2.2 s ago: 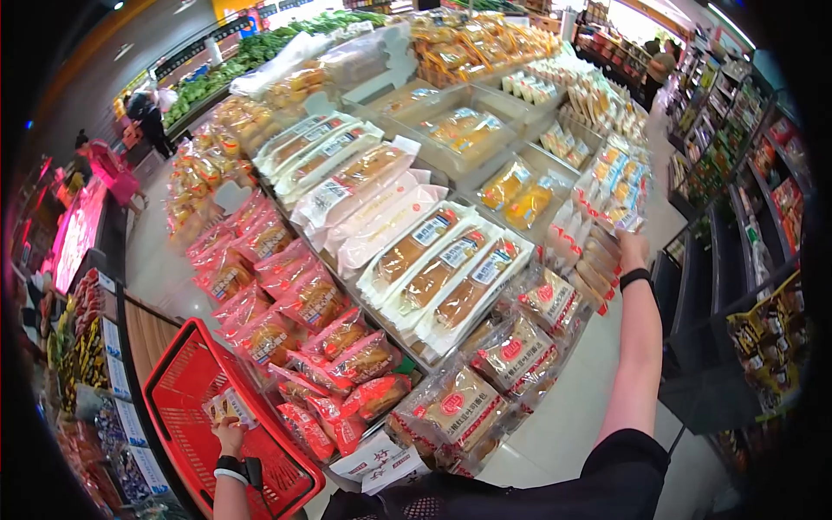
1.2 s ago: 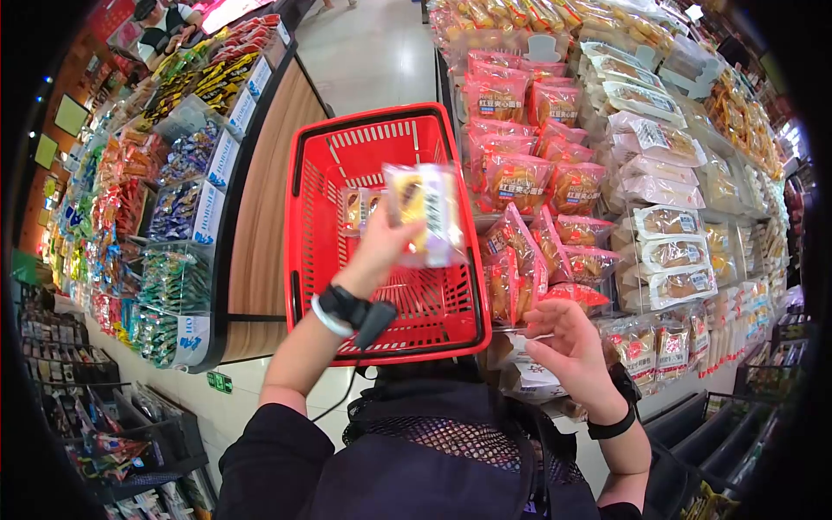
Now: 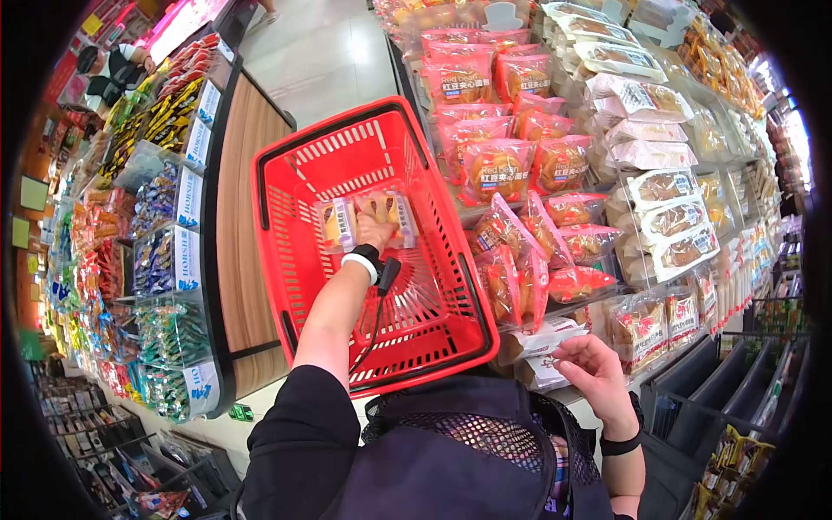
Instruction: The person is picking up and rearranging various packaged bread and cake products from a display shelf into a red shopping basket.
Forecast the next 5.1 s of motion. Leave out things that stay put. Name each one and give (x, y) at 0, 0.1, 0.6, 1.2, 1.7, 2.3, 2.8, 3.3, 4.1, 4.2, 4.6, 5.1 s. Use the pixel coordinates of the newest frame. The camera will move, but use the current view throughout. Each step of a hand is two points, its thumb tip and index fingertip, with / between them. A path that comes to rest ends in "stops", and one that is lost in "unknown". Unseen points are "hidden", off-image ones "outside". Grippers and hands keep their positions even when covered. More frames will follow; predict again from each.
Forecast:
purple rice sandwich bread pack: (335, 222) (335, 222) (327, 217) (339, 206) (347, 206) (339, 217) (329, 218) stops
purple rice sandwich bread pack: (387, 218) (380, 218) (353, 222) (367, 217) (376, 223) (391, 232) (382, 227) stops
purple rice sandwich bread pack: hidden hidden hidden hidden (733, 327) (722, 307) (742, 307) (689, 350) (551, 359) (554, 359) (507, 366) (349, 220)
left hand: (394, 225)/(367, 214) (384, 219)/(361, 207) (350, 223)/(329, 197) (363, 217)/(335, 208) (360, 231)/(360, 190) (379, 236)/(372, 222) (486, 277)/(481, 256) (640, 377)/(680, 345) (492, 340)/(501, 315) (486, 329)/(497, 307) (481, 352)/(484, 319) (373, 218)/(355, 212)
right hand: (563, 366)/(565, 348) (565, 368)/(566, 351) (559, 388)/(560, 372) (568, 422)/(569, 407) (679, 388)/(680, 376) (714, 316)/(720, 309) (741, 311)/(742, 308) (682, 343)/(700, 282) (585, 344)/(580, 315) (586, 345)/(581, 317) (564, 357)/(566, 321) (600, 370)/(602, 346)

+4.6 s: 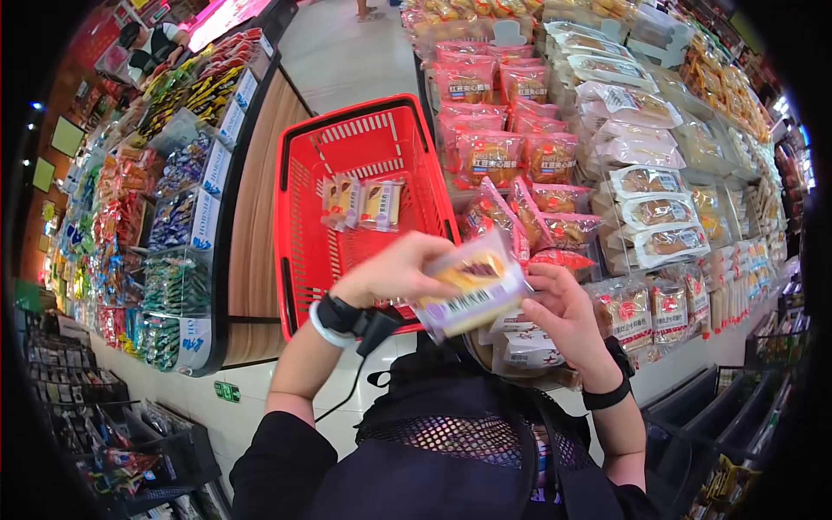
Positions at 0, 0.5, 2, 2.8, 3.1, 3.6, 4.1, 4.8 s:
purple rice sandwich bread pack: (465, 286) (357, 202) (346, 200) (364, 200) stops
purple rice sandwich bread pack: hidden hidden hidden (708, 310) (708, 310) (708, 310) (718, 316) (623, 259)
left hand: (449, 287)/(455, 262) (380, 201)/(364, 197) (379, 217)/(380, 203) (402, 240)/(406, 215) (404, 247)/(404, 220) (420, 250)/(416, 240) (440, 247)/(441, 234) (601, 313)/(647, 281)
right hand: (528, 302)/(532, 271) (571, 331)/(573, 308) (625, 330)/(626, 315) (706, 335)/(712, 328) (715, 328)/(719, 323) (707, 326)/(716, 322) (722, 323)/(722, 326) (637, 291)/(632, 278)

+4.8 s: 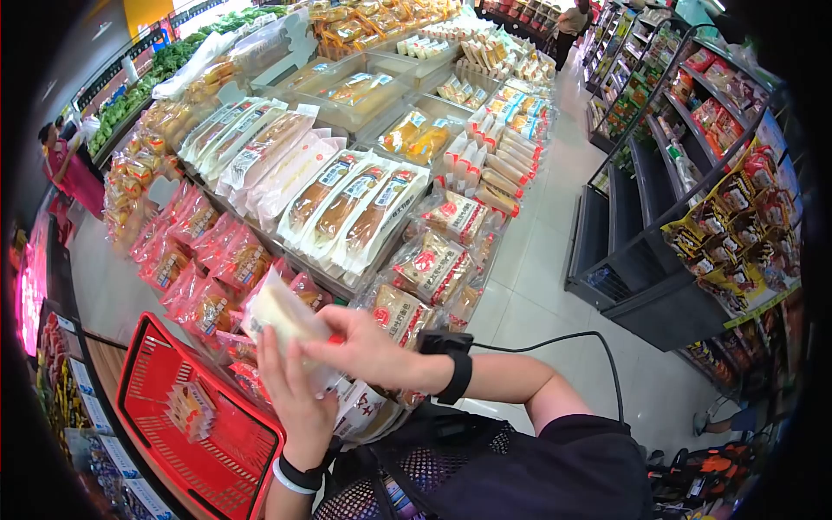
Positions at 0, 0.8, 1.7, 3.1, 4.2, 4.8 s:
purple rice sandwich bread pack: (289, 325) (270, 381) (269, 389) (274, 398) (534, 207) (532, 215)
left hand: (315, 378)/(293, 340) (216, 401)/(249, 374) (216, 398)/(221, 391) (235, 408)/(231, 396) (272, 406)/(264, 391) (304, 387)/(296, 371)
right hand: (307, 346)/(307, 330) (290, 380)/(284, 360) (293, 388)/(285, 368) (295, 396)/(286, 373) (545, 211)/(543, 203) (547, 213)/(541, 207)

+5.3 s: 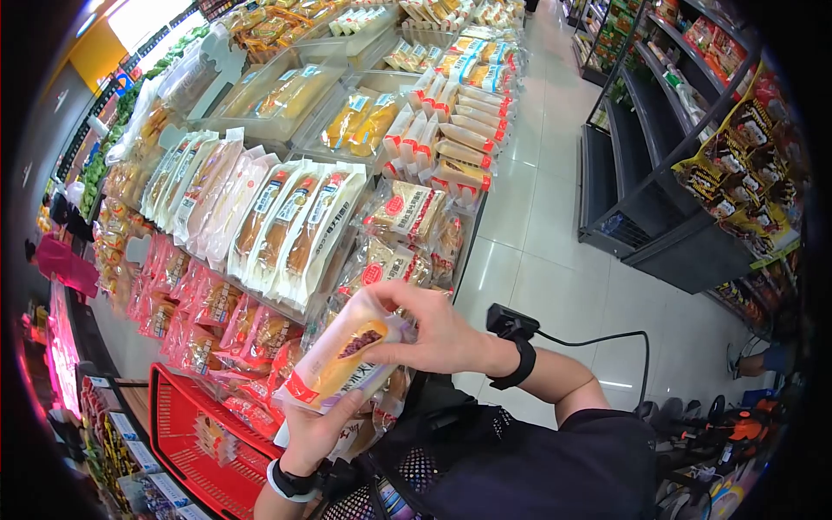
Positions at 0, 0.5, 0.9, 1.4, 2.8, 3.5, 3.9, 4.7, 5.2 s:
purple rice sandwich bread pack: (346, 354) (377, 374) (507, 191) (476, 191) (475, 159) (469, 167) (472, 161) (466, 166) (453, 155)
left hand: (359, 397)/(337, 356) (381, 410)/(372, 373) (339, 421)/(326, 392) (326, 425)/(315, 403) unknown
right hand: (371, 358)/(365, 308) (397, 382)/(396, 305) (517, 186)/(512, 177) (481, 185)/(477, 176) (484, 159)/(488, 154) (485, 177)/(487, 162) (478, 156)/(496, 159) (472, 164)/(468, 150) (456, 154)/(450, 139)

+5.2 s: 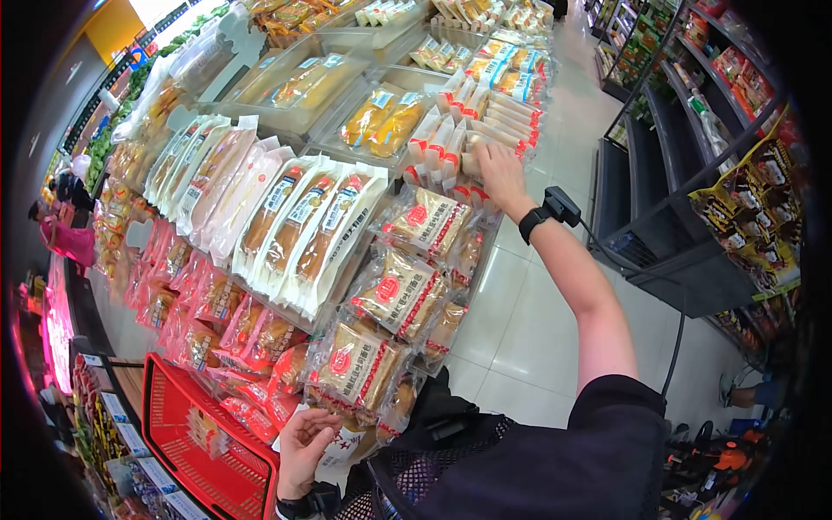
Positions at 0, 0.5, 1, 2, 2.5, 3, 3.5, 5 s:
purple rice sandwich bread pack: (220, 438) (220, 438) (220, 438) (215, 418) (205, 417) (225, 384) (277, 365) (274, 385)
purple rice sandwich bread pack: (481, 166) (479, 177) (476, 191) (476, 191) (476, 191) (476, 191) (476, 191) (476, 177)
left hand: (332, 430)/(325, 413) (325, 434)/(318, 417) (245, 453)/(241, 441) (204, 415)/(197, 409) (203, 424)/(202, 416) (252, 446)/(206, 398) (313, 439)/(261, 374) (285, 427)/(257, 385)
right hand: (483, 165)/(479, 150) (489, 193)/(496, 153) (510, 181)/(507, 157) (554, 278)/(555, 243) (380, 315)/(363, 279) (237, 465)/(214, 399) (307, 427)/(306, 339) (481, 187)/(478, 174)

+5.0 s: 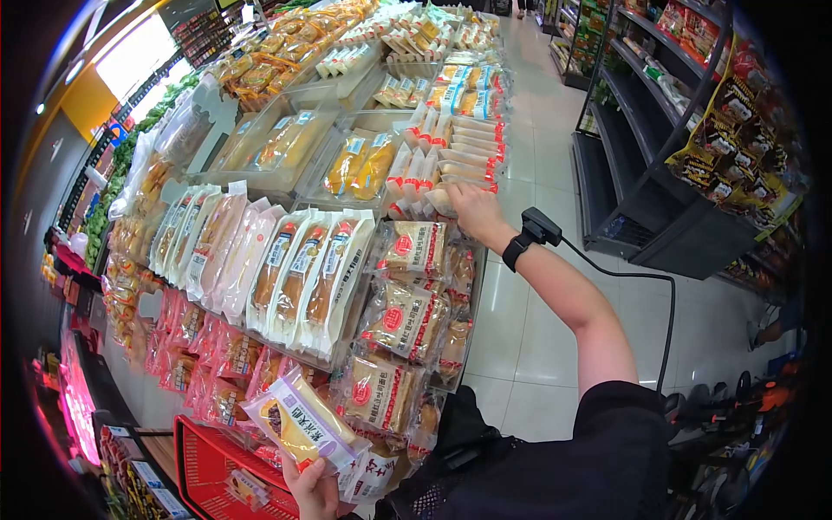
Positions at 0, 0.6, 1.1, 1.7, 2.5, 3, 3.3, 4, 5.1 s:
purple rice sandwich bread pack: (303, 424) (302, 425) (330, 382) (449, 199) (466, 207) (460, 201) (450, 217) (457, 217) (442, 203)
purple rice sandwich bread pack: (452, 200) (457, 196) (455, 191) (459, 183) (463, 192) (463, 192) (463, 192) (463, 192) hidden
left hand: (318, 457)/(287, 424) (319, 460)/(289, 425) (350, 427)/(290, 362) (483, 217)/(438, 190) (477, 232)/(424, 189) (440, 251)/(433, 239) (450, 271)/(446, 269) (380, 356)/(368, 334) (245, 488)/(235, 479)
right hand: (460, 208)/(454, 196) (466, 211)/(458, 188) (470, 197)/(463, 181) (468, 204)/(462, 176) (478, 229)/(478, 194) (476, 207)/(475, 187) (466, 228)/(457, 211) (467, 238)/(479, 198) (433, 217)/(442, 188)

